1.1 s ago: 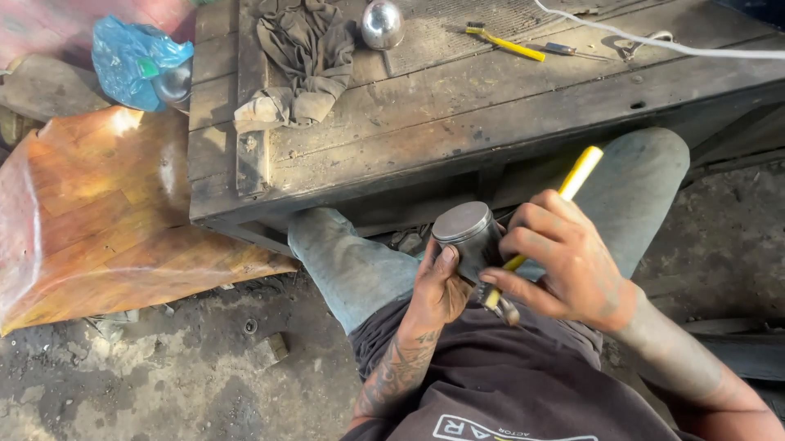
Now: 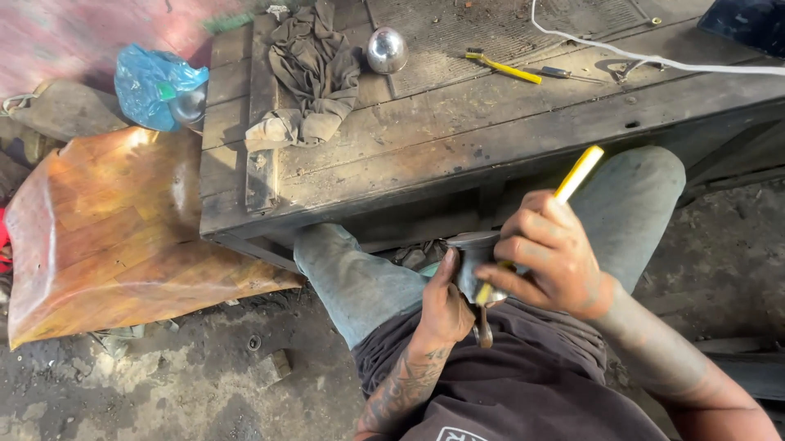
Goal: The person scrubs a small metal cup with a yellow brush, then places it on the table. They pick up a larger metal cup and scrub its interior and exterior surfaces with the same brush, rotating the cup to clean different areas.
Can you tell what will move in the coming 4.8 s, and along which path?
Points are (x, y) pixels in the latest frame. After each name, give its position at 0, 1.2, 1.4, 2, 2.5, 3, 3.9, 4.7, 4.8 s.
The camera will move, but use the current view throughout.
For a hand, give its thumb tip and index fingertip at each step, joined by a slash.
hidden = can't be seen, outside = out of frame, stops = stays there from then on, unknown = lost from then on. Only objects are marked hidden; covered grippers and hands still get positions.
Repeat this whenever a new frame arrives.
metal piston with connecting rod: (476, 271) (458, 260) (449, 253) (452, 252) (445, 257) (450, 263) (461, 253) stops
long yellow-handled brush: (543, 220) (547, 193) (524, 220) (538, 195) (524, 200) (527, 194) (525, 206) (545, 189) (549, 183)
left hand: (452, 251)/(487, 243) (432, 249)/(442, 224) (430, 246)/(435, 220) (426, 244)/(441, 219) (408, 243)/(449, 225) (409, 237)/(472, 242) (435, 253)/(464, 243) (460, 264)/(445, 229) (459, 264)/(441, 227)
right hand: (481, 262)/(500, 252) (478, 237)/(492, 236) (460, 257)/(479, 256) (476, 234)/(493, 238) (471, 237)/(483, 239) (474, 233)/(486, 233) (469, 230)/(488, 233) (483, 210)/(502, 220) (491, 201)/(508, 212)

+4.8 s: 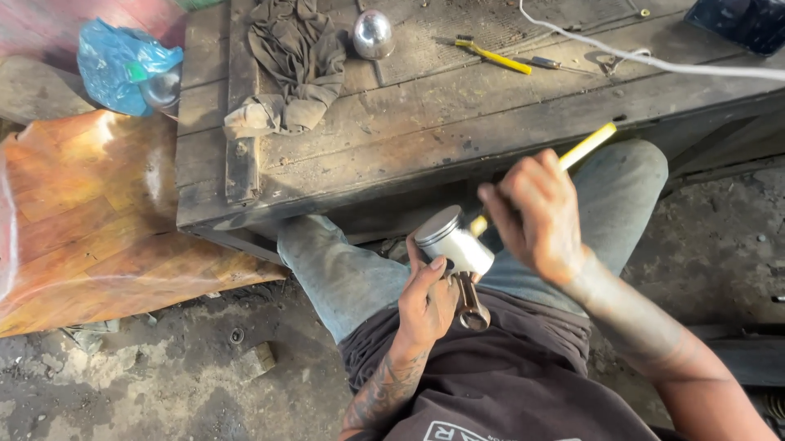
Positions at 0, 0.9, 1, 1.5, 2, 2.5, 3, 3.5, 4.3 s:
metal piston with connecting rod: (455, 249) (446, 249) (447, 253) (444, 259) (445, 261) (468, 261) (458, 254) (449, 260) (449, 250)
long yellow-handled brush: (542, 179) (531, 211) (531, 188) (523, 189) (530, 186) (519, 194) (524, 207) (524, 215) (525, 206)
left hand: (448, 260)/(430, 221) (427, 254)/(438, 222) (426, 252)/(456, 223) (414, 252)/(447, 236) (417, 251)/(450, 245) (449, 260)/(477, 246) (433, 255)/(459, 242) (428, 253)/(465, 236) (434, 253)/(448, 232)
right hand: (483, 197)/(500, 208) (472, 247)/(488, 245) (479, 232)/(493, 232) (476, 234)/(486, 232) (479, 229)/(491, 233) (468, 247)/(484, 243) (470, 241)/(488, 242) (476, 246)/(493, 246) (466, 232)/(490, 236)

